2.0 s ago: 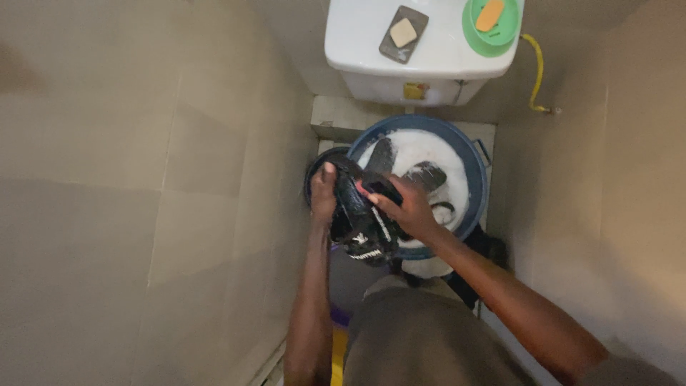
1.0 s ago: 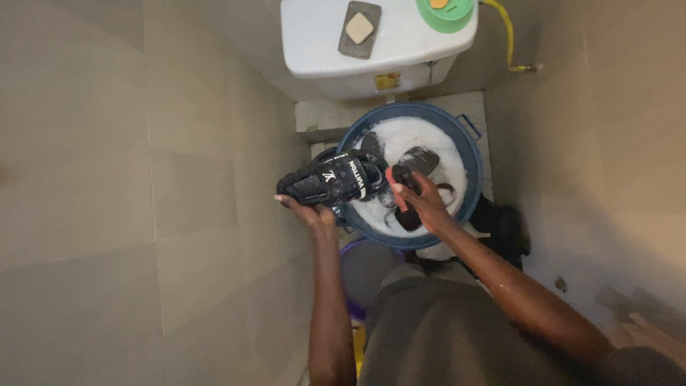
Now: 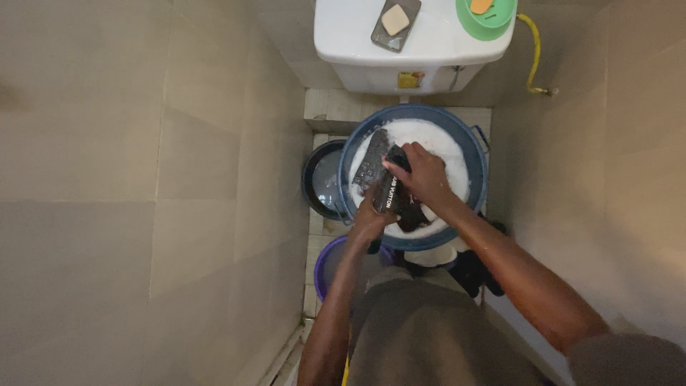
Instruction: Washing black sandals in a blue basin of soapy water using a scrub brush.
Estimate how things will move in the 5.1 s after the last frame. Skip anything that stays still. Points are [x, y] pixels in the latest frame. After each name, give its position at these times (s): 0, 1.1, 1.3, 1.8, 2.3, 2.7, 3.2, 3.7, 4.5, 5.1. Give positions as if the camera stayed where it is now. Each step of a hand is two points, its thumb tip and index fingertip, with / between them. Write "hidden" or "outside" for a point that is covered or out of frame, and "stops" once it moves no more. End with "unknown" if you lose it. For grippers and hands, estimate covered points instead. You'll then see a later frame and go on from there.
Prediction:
black slide sandal with white lettering: [390, 195] [389, 198] [389, 200] [387, 205] [361, 187] [361, 182] [372, 182] [408, 124] [397, 171] [391, 168]
black scrub brush with red bristles: [399, 161] [405, 157] [414, 150] [412, 157] [419, 170] [392, 215] [439, 200] [439, 101] [437, 157] [413, 160]
left hand: [398, 215]/[375, 181] [390, 230]/[371, 186] [390, 233]/[371, 187] [390, 243]/[384, 203] [347, 185]/[364, 182] [359, 178]/[368, 179] [356, 201]/[361, 187] [405, 121]/[399, 132] [397, 173]/[385, 172] [397, 178]/[382, 175]
right hand: [376, 174]/[397, 164] [384, 161]/[403, 164] [394, 155]/[411, 158] [401, 135]/[405, 157] [413, 183]/[425, 158] [381, 213]/[382, 196] [435, 204]/[436, 194] [428, 95]/[435, 110] [438, 160]/[437, 159] [404, 155]/[413, 155]

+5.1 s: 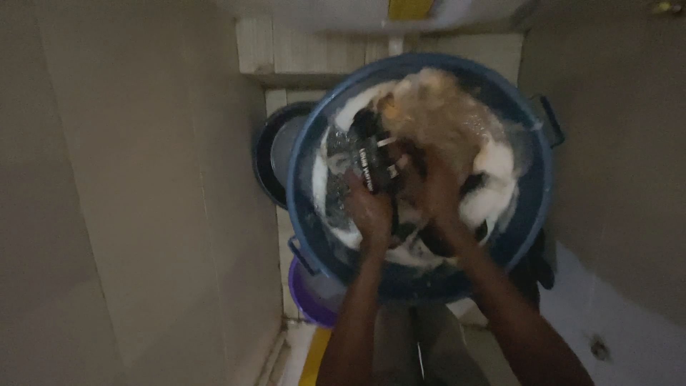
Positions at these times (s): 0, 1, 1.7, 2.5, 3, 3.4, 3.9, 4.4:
black slide sandal with white lettering: [373, 163] [362, 162] [372, 146] [378, 155] [356, 149] [334, 140] [323, 147] [321, 157]
black scrub brush with red bristles: [409, 159] [390, 197] [419, 128] [435, 154] [431, 153] [400, 186] [395, 177] [408, 123]
left hand: [383, 181]/[359, 175] [360, 152]/[361, 155] [392, 159]/[375, 154] [396, 162]/[388, 159] [361, 157]/[379, 144] [353, 150]/[354, 150] [343, 163]/[353, 143] [330, 180]/[342, 148]
right hand: [396, 153]/[409, 146] [381, 203]/[385, 184] [419, 121]/[419, 126] [415, 170]/[434, 168] [415, 162]/[430, 154] [387, 181]/[404, 168] [383, 169]/[397, 156] [402, 124]/[412, 116]

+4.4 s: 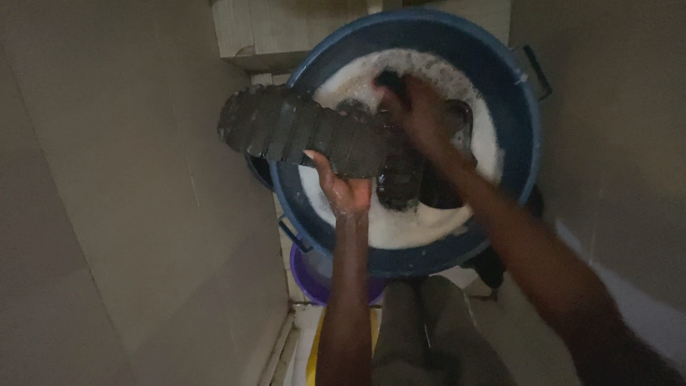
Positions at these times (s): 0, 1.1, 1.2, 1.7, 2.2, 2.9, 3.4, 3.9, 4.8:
black slide sandal with white lettering: [302, 133] [309, 113] [316, 129] [320, 127] [338, 116] [360, 161] [380, 164] [378, 163] [376, 173]
black scrub brush with red bristles: [391, 92] [393, 132] [400, 108] [386, 118] [384, 113] [438, 100] [379, 105] [370, 134] [365, 162]
left hand: [312, 155]/[325, 123] [329, 112]/[343, 100] [338, 123]/[347, 105] [333, 140]/[343, 125] [329, 153]/[361, 132] [365, 190]/[363, 167] [390, 177]/[376, 158] [381, 191]/[375, 167] [380, 201]/[371, 179]
right hand: [384, 93]/[396, 85] [386, 130]/[392, 126] [394, 112]/[400, 110] [371, 124]/[384, 118] [371, 137]/[380, 125] [431, 101]/[433, 86] [369, 125]/[378, 111] [357, 134]/[372, 123] [364, 112]/[380, 108]

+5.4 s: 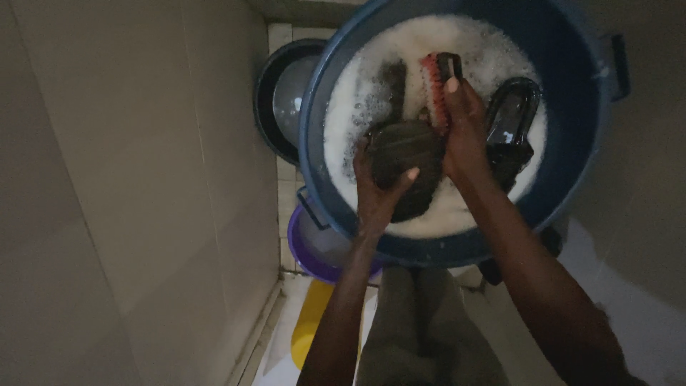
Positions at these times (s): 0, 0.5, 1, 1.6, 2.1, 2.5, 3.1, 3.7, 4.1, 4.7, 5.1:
black slide sandal with white lettering: [405, 169] [390, 160] [391, 141] [398, 123] [408, 147] [414, 158] [415, 165] [408, 166] [379, 129] [369, 130] [381, 144]
black scrub brush with red bristles: [442, 88] [456, 54] [421, 108] [400, 129] [400, 124] [405, 118] [451, 68] [404, 151] [414, 138] [412, 140] [456, 80]
left hand: [409, 173]/[365, 135] [366, 144]/[351, 127] [350, 121]/[351, 113] [376, 119]/[370, 112] [380, 126]/[370, 103] [392, 140]/[387, 115] [374, 140]/[372, 118] [364, 129]/[374, 125] [355, 122]/[359, 115] [329, 134]/[330, 125] [321, 135]/[326, 129]
right hand: [448, 87]/[439, 67] [453, 60]/[460, 57] [424, 118]/[443, 88] [392, 127]/[402, 104] [395, 116]/[400, 104] [404, 115]/[401, 88] [452, 82]/[453, 68] [404, 136]/[404, 127] [407, 128]/[416, 106] [405, 139]/[411, 126] [450, 90]/[452, 81]

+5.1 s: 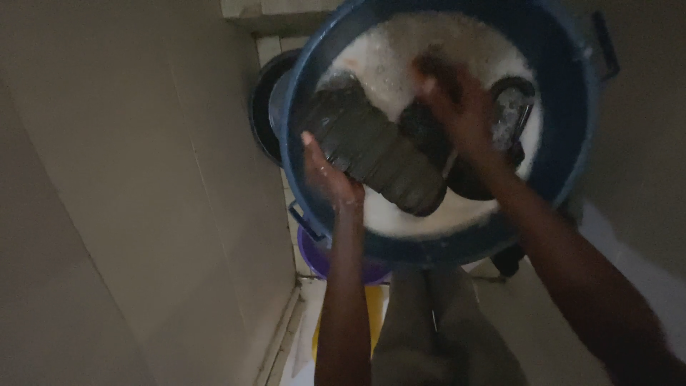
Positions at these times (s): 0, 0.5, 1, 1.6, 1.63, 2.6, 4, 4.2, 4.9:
black slide sandal with white lettering: [370, 150] [387, 170] [406, 174] [399, 188] [399, 184] [365, 151] [348, 151] [359, 154] [345, 145]
black scrub brush with red bristles: [437, 79] [427, 51] [399, 89] [388, 120] [397, 103] [395, 106] [376, 138] [420, 55] [353, 156]
left hand: [308, 148]/[315, 140] [371, 150]/[350, 123] [412, 157]/[400, 132] [402, 158]/[389, 132] [405, 158]/[388, 128] [307, 154]/[299, 139] [322, 173]/[302, 167] [325, 185]/[300, 174] [345, 162]/[337, 151]
right hand: [430, 90]/[434, 79] [436, 72]/[445, 60] [391, 108]/[396, 81] [386, 132]/[389, 102] [391, 119]/[394, 93] [403, 111]/[394, 83] [374, 154]/[382, 125] [410, 81]/[420, 60] [385, 135]/[385, 124]

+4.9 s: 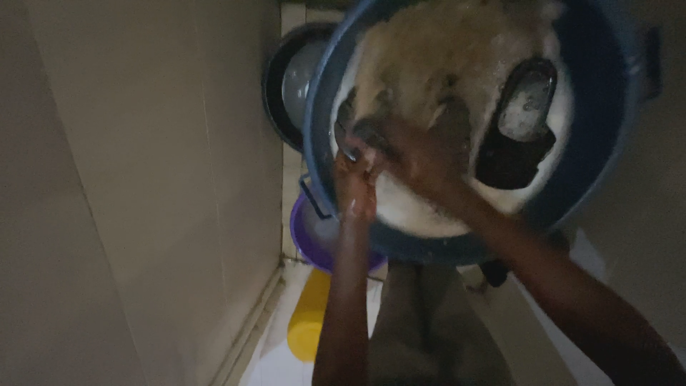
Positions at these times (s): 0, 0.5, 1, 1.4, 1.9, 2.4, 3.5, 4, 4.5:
black slide sandal with white lettering: [370, 123] [393, 120] [386, 133] [390, 118] [395, 107] [406, 113] [390, 144] [390, 128] [418, 112]
black scrub brush with red bristles: [373, 137] [443, 70] [437, 82] [477, 59] [393, 118] [428, 82] [425, 114] [490, 43] [450, 126]
left hand: [367, 140]/[359, 129] [384, 157]/[367, 138] [374, 190]/[359, 157] [368, 182]/[350, 155] [354, 154]/[369, 146] [404, 139]/[400, 128] [377, 186]/[373, 167] [364, 154]/[375, 153] [398, 113]/[427, 114]
right hand: [410, 120]/[411, 110] [422, 85]/[437, 77] [423, 90]/[435, 88] [466, 80]/[477, 63] [397, 142]/[404, 141] [421, 88]/[433, 83] [438, 103]/[423, 94] [494, 36]/[490, 45] [429, 137]/[441, 117]

